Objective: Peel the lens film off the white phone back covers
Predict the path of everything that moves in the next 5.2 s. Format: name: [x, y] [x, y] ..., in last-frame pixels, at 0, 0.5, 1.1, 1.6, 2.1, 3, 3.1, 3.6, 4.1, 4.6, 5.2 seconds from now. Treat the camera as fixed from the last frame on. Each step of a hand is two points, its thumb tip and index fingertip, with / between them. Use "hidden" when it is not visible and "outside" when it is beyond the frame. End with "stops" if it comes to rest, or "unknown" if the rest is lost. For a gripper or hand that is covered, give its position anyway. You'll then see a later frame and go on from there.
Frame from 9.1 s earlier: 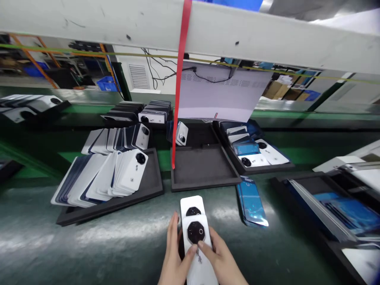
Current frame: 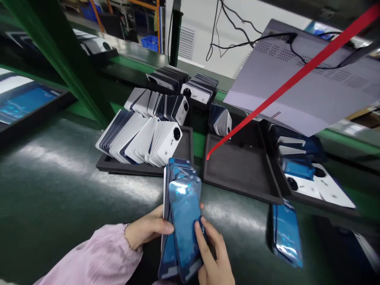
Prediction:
stack of phone back covers with blue inner film: [182, 222] [203, 234] [203, 215] [197, 213] [195, 211] [203, 215] [205, 217] [204, 214] [205, 213] [199, 216] [198, 214]
left hand: [173, 230]/[196, 202] [202, 240]/[205, 223] [204, 219]/[200, 206] [201, 216]/[195, 206] [201, 215]/[195, 206] [200, 214]/[198, 209] [195, 211]/[196, 212] [200, 213]/[198, 212] [204, 217]/[200, 209] [202, 217]/[199, 219] [201, 216]/[198, 212]
right hand: [208, 254]/[194, 224] [213, 246]/[222, 248] [220, 228]/[217, 223] [231, 227]/[228, 213] [252, 227]/[248, 221] [218, 226]/[215, 211] [225, 222]/[223, 212] [220, 225]/[217, 212] [227, 224]/[224, 212] [242, 230]/[239, 215] [248, 224]/[245, 218]

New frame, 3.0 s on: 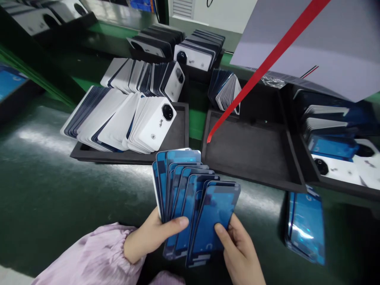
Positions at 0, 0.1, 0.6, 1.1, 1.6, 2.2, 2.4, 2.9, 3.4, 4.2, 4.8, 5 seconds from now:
stack of phone back covers with blue inner film: [196, 210] [198, 211] [198, 208] [199, 207] [193, 210] [189, 209] [198, 209] [202, 211] [207, 214] [209, 219] [202, 221] [225, 213]
white phone back cover: hidden hidden hidden hidden [154, 189] [152, 189] [158, 191] [158, 193] [155, 195] [169, 199] [163, 191] [156, 186]
left hand: [188, 213]/[189, 203] [183, 207]/[187, 206] [189, 211]/[190, 206] [193, 216]/[192, 202] [191, 216]/[190, 215] [190, 215]/[190, 207] [186, 213]/[191, 205] [191, 216]/[191, 204] [193, 216]/[194, 198] [183, 216]/[188, 205] [173, 200]/[185, 204] [183, 203]/[184, 200]
right hand: [216, 222]/[214, 202] [225, 218]/[224, 203] [219, 220]/[217, 203] [228, 220]/[225, 204] [247, 226]/[245, 208] [256, 222]/[252, 213] [216, 225]/[216, 207] [228, 225]/[227, 207] [239, 230]/[236, 216] [229, 230]/[229, 213] [221, 227]/[218, 208] [246, 219]/[246, 199]

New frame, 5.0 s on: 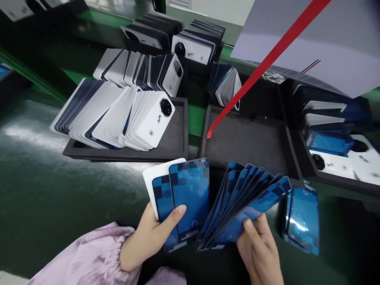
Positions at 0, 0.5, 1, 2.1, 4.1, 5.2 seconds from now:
stack of phone back covers with blue inner film: [226, 210] [251, 209] [214, 215] [214, 228] [152, 232] [130, 201]
white phone back cover: [156, 184] [164, 190] [172, 194] hidden hidden hidden
left hand: [184, 201]/[184, 197] [179, 200]/[184, 203] [174, 194]/[180, 207] [199, 245]/[228, 261] [123, 228]/[142, 195] [113, 204]/[120, 182]
right hand: [247, 214]/[246, 195] [255, 215]/[258, 201] [225, 223]/[224, 203] [229, 225]/[224, 204] [158, 212]/[154, 192] [126, 208]/[142, 202]

